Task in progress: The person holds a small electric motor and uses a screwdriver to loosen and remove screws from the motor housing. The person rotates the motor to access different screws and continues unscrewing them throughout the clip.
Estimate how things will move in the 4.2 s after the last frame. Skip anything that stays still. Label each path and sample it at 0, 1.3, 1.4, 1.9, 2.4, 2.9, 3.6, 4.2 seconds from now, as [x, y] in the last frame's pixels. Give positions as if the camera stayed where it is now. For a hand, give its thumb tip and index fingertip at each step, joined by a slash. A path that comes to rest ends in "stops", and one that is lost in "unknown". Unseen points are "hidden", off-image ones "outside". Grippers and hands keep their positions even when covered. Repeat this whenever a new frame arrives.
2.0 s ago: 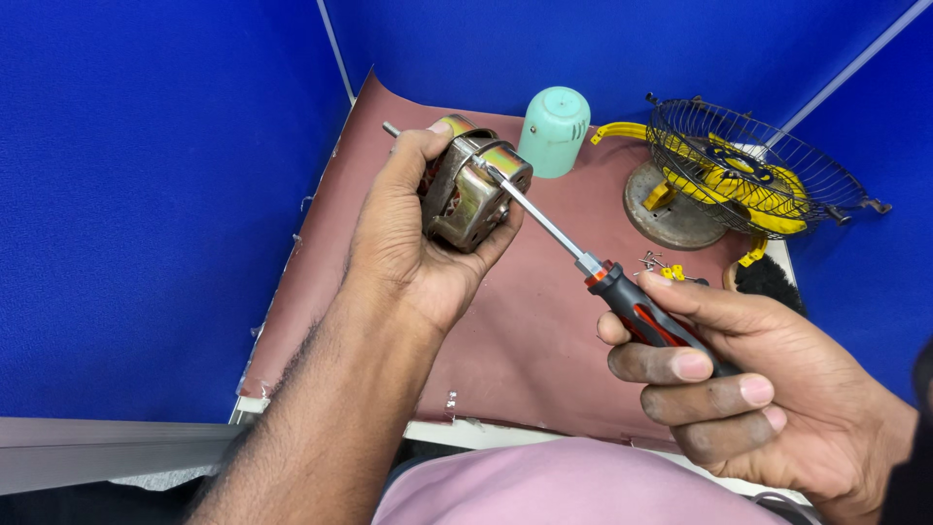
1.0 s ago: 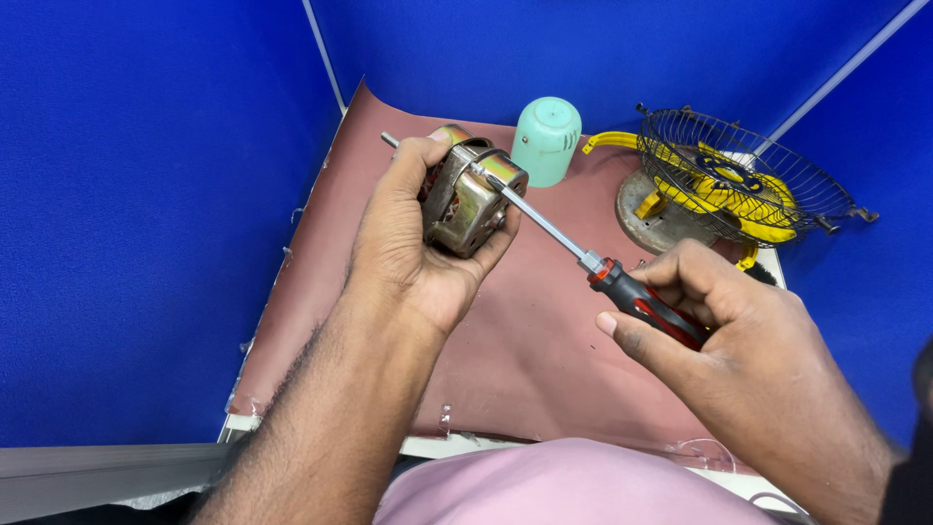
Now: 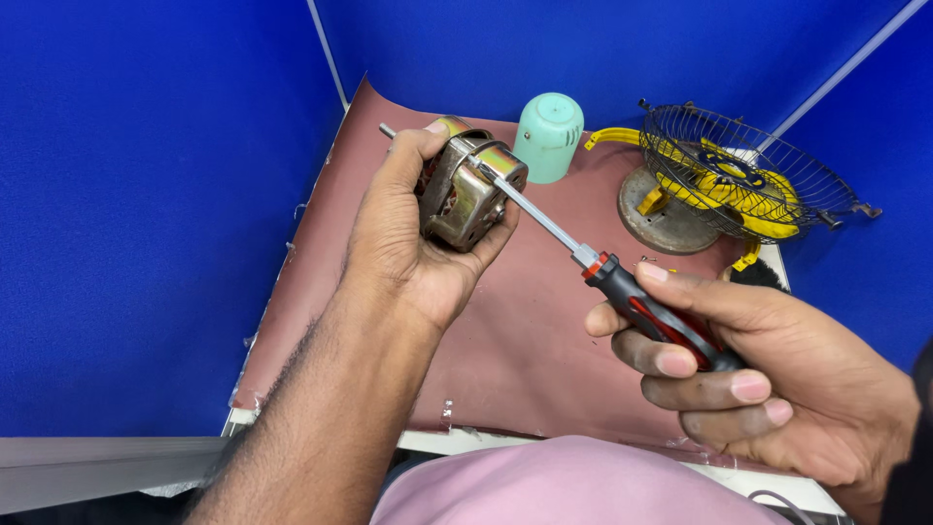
right hand: [659, 265]/[606, 333] [657, 277]/[618, 339] [658, 276]/[618, 337] [661, 286]/[647, 305] [655, 301]/[660, 288] [679, 277]/[630, 327] [672, 276]/[627, 313] [631, 322]/[649, 282]

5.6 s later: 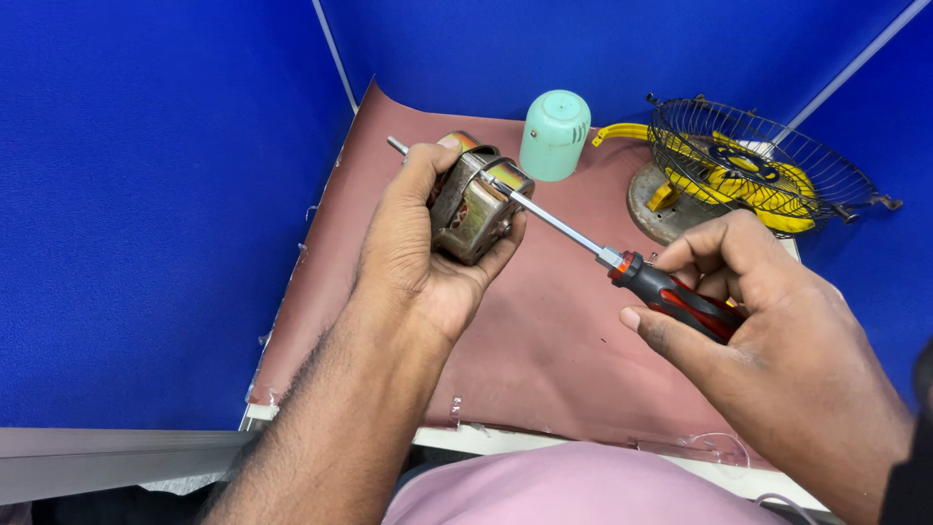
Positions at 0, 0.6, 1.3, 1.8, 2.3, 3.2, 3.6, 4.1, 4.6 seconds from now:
right hand: [643, 319]/[676, 275] [670, 287]/[628, 331] [642, 318]/[652, 276] [674, 309]/[663, 341] [678, 283]/[628, 326] [639, 316]/[651, 279] [676, 284]/[622, 334] [678, 287]/[645, 322] [668, 315]/[695, 271]

